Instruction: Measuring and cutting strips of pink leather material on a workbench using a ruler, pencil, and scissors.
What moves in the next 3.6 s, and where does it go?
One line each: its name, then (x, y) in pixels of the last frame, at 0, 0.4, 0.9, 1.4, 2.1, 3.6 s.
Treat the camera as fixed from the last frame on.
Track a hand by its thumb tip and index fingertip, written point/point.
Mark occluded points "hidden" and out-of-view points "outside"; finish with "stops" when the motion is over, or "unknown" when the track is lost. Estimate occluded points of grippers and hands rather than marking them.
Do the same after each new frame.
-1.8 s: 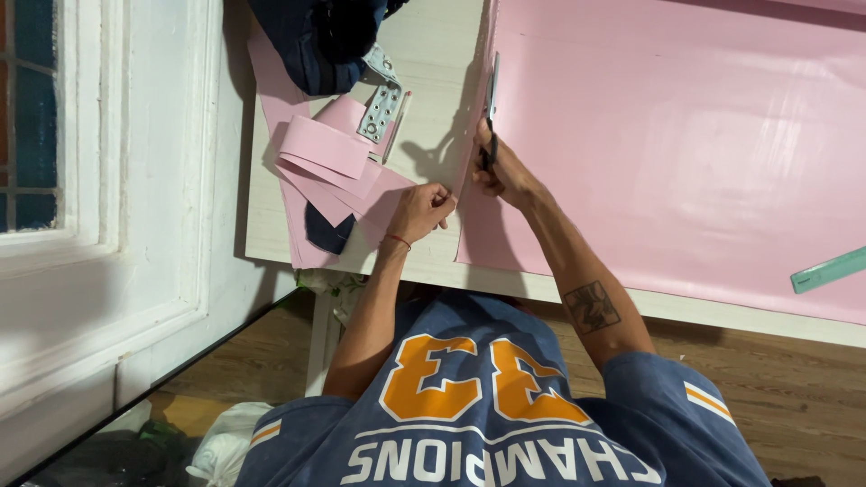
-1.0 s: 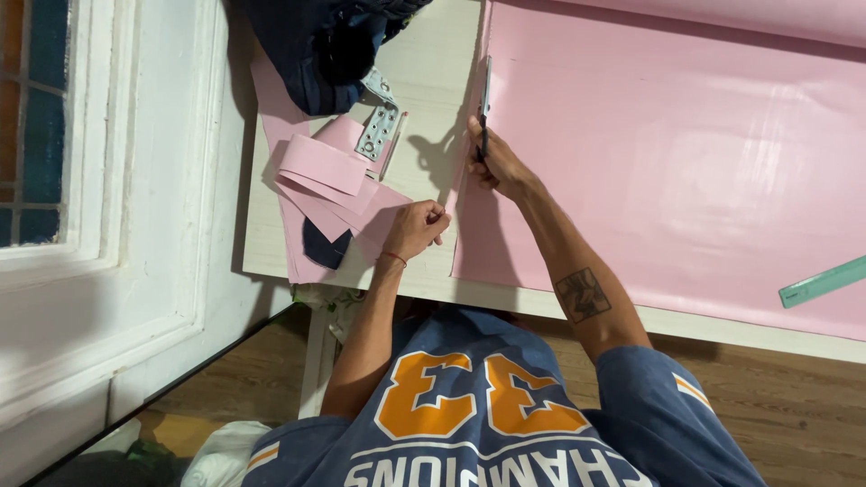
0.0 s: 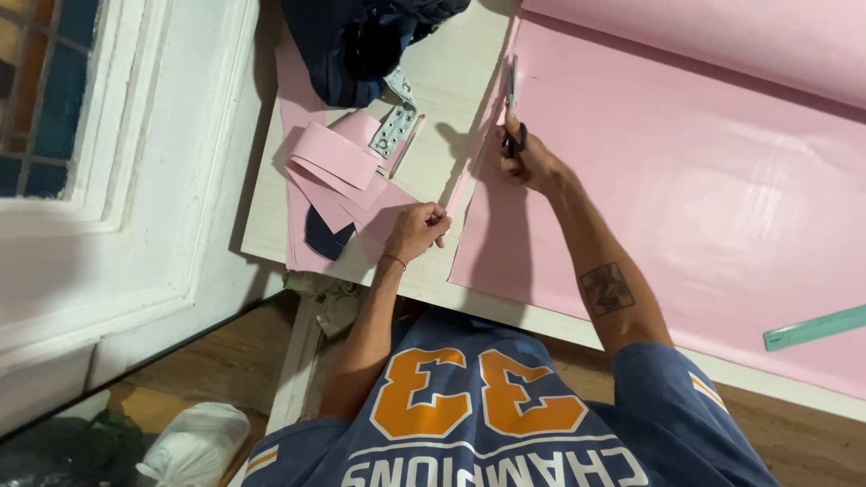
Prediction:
black-handled scissors: (511, 111) (527, 98) (539, 91) (556, 132) (634, 300) outside
thin pink leather strip: (468, 160) (474, 151) (476, 151) (451, 198) (480, 425) outside
left hand: (449, 224)/(447, 230) (451, 221)/(448, 230) (457, 219)/(453, 221) (442, 247)/(438, 254) (484, 428)/(483, 428) outside
right hand: (510, 105)/(500, 137) (522, 90)/(529, 126) (527, 90)/(544, 118) (548, 163)/(549, 155) (593, 330)/(612, 317) outside

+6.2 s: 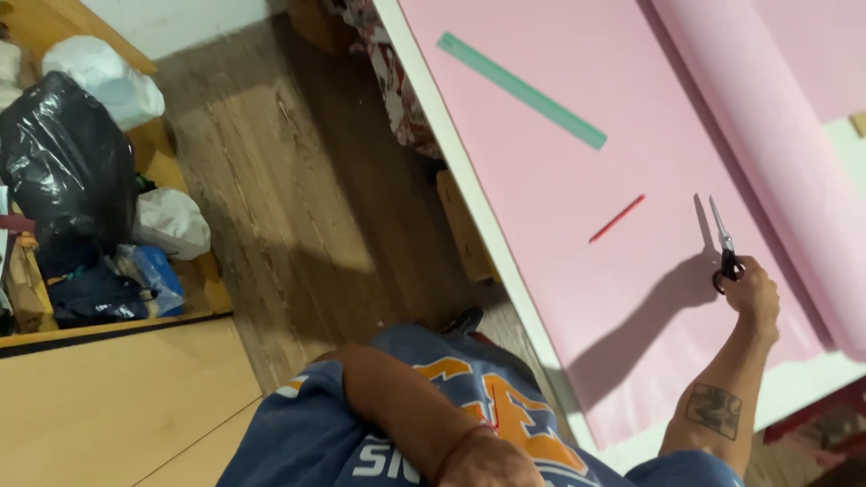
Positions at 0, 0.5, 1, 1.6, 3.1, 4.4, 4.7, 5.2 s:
black-handled scissors: (727, 246) (798, 185) outside outside hidden hidden hidden hidden
green plastic ruler: (522, 91) (522, 91) (594, 126) (612, 259) (624, 302) (624, 321) (641, 325) (646, 303)
red pencil: (617, 219) (617, 219) (736, 266) (705, 405) (741, 469) (747, 355) (689, 240) (693, 193)
right hand: (704, 263)/(722, 250) (715, 217)/(730, 213) (666, 278)/(677, 287) (637, 396)/(640, 400) (651, 409)/(668, 409) (651, 303)/(663, 314) (606, 232)/(615, 238) (613, 222)/(626, 230)

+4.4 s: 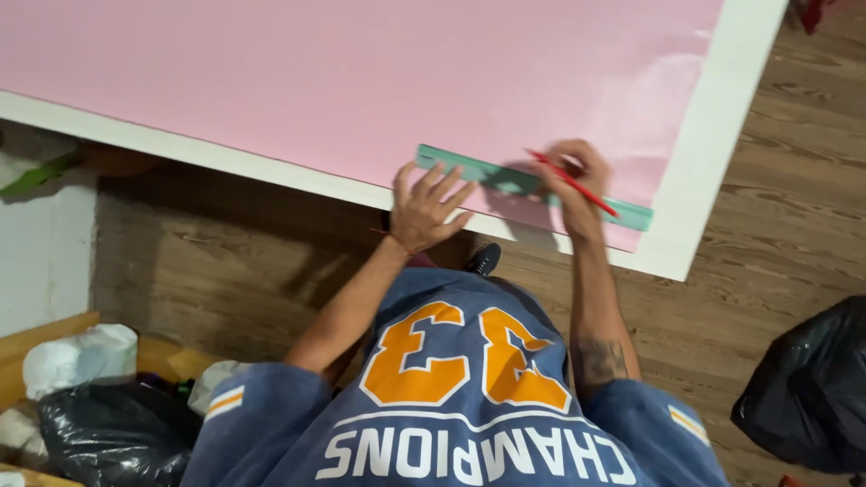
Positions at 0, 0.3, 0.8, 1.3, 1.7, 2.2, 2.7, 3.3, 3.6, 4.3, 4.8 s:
green plastic ruler: (533, 187) (514, 169) (481, 142) (477, 144) (487, 152) (496, 153) (512, 147) (519, 152) (518, 151) (514, 147) (506, 139)
red pencil: (574, 184) (488, 140) (472, 130) (474, 132) (492, 122) (567, 192) (577, 192) (579, 196) (583, 194) (484, 128) (482, 125)
left hand: (474, 207)/(471, 185) (482, 204)/(480, 183) (479, 195)/(476, 172) (478, 195)/(474, 171) (481, 201)/(481, 174) (474, 204)/(475, 169) stops
right hand: (527, 161)/(545, 157) (445, 142)/(457, 137) (437, 134)/(450, 130) (439, 133)/(451, 130) (455, 118)/(468, 116) (525, 183)/(537, 151) (532, 184)/(546, 159) (534, 184)/(549, 161) (542, 175)/(553, 158) (446, 132)/(458, 125) (443, 127)/(457, 124)

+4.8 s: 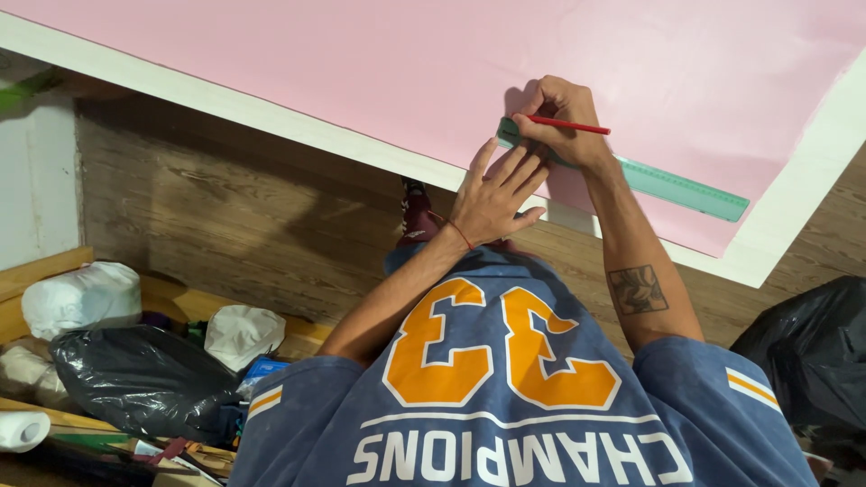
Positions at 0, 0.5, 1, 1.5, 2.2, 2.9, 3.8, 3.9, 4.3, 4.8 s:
green plastic ruler: (622, 170) (621, 166) (619, 167) (618, 171) (486, 162) (429, 147) (440, 148) (441, 145) (445, 148) (520, 197)
red pencil: (562, 124) (560, 119) (560, 121) (590, 107) (641, 259) (555, 251) (559, 255) (561, 251) (572, 253) (489, 168)
left hand: (544, 205)/(546, 165) (544, 203)/(545, 163) (542, 204)/(543, 164) (540, 205)/(544, 165) (431, 196)/(415, 156) (371, 169)/(356, 125) (381, 172)/(366, 126) (382, 173)/(366, 127) (382, 175)/(369, 130) (434, 225)/(431, 183)
right hand: (513, 123)/(531, 121) (511, 119)/(530, 116) (511, 118)/(529, 116) (527, 93)/(538, 92) (624, 216)/(641, 198) (539, 198)/(549, 187) (553, 198)/(559, 186) (555, 197)/(561, 185) (568, 200)/(571, 186) (439, 155)/(450, 145)

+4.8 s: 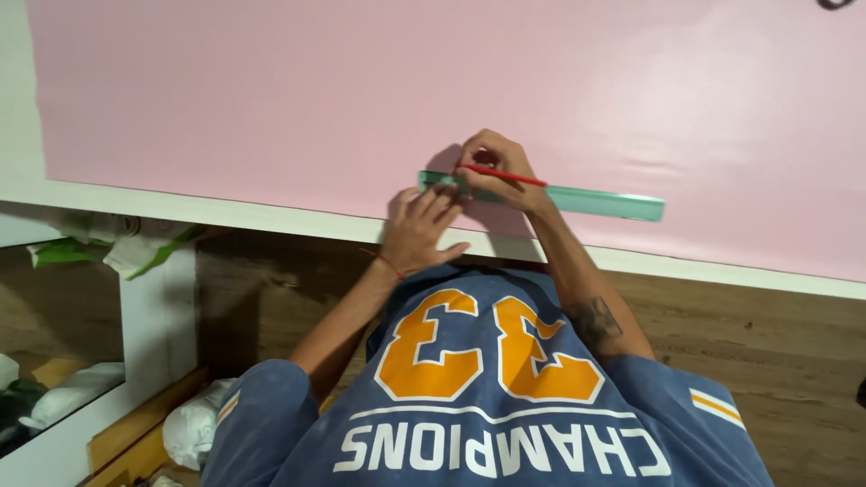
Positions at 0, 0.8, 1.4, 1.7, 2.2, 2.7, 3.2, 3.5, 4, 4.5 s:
green plastic ruler: (541, 196) (542, 169) stops
red pencil: (503, 174) (480, 144) (494, 129) (505, 117) (538, 106) (538, 109) (536, 108) (530, 109) (478, 150) (481, 147)
left hand: (470, 241)/(458, 204) (481, 228)/(470, 187) (484, 229)/(471, 179) (487, 232)/(471, 175) (489, 236)/(472, 178) (490, 238)/(473, 181) (490, 237)/(473, 180) (491, 238)/(471, 180) (490, 230)/(467, 188) (489, 230)/(469, 189)
right hand: (457, 175)/(465, 165) (434, 154)/(447, 146) (442, 137)/(455, 132) (459, 123)/(473, 120) (505, 90)/(517, 96) (508, 95)/(518, 100) (500, 95)/(513, 100) (490, 101)/(505, 105) (434, 159)/(441, 151) (436, 155)/(445, 149)

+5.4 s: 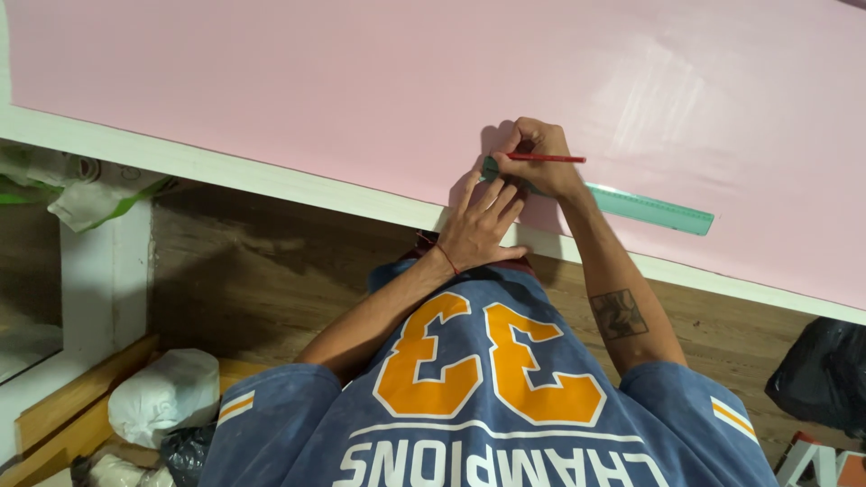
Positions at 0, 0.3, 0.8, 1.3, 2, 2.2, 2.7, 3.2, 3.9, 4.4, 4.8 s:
green plastic ruler: (598, 196) (588, 201) (442, 219) (440, 221) (449, 220) (450, 220) (452, 221) (467, 222) (499, 228) (492, 222) (492, 221)
red pencil: (541, 158) (619, 163) (546, 306) (542, 305) (548, 307) (550, 306) (550, 307) (506, 261) (435, 185) (435, 178) (436, 177)
left hand: (529, 246)/(521, 200) (523, 247)/(514, 195) (380, 252)/(368, 214) (373, 259)/(363, 214) (376, 258)/(368, 211) (375, 257)/(367, 209) (379, 258)/(371, 209) (394, 259)/(388, 215) (432, 273)/(420, 227) (429, 264)/(418, 223) (427, 264)/(417, 222)
right hand: (492, 157)/(505, 152) (574, 124)/(579, 112) (537, 256)/(538, 259) (541, 258)/(549, 249) (547, 256)/(559, 251) (553, 257)/(562, 251) (554, 257)/(563, 252) (598, 254)/(576, 239) (389, 192)/(401, 185) (385, 185)/(399, 179) (387, 179)/(399, 174)

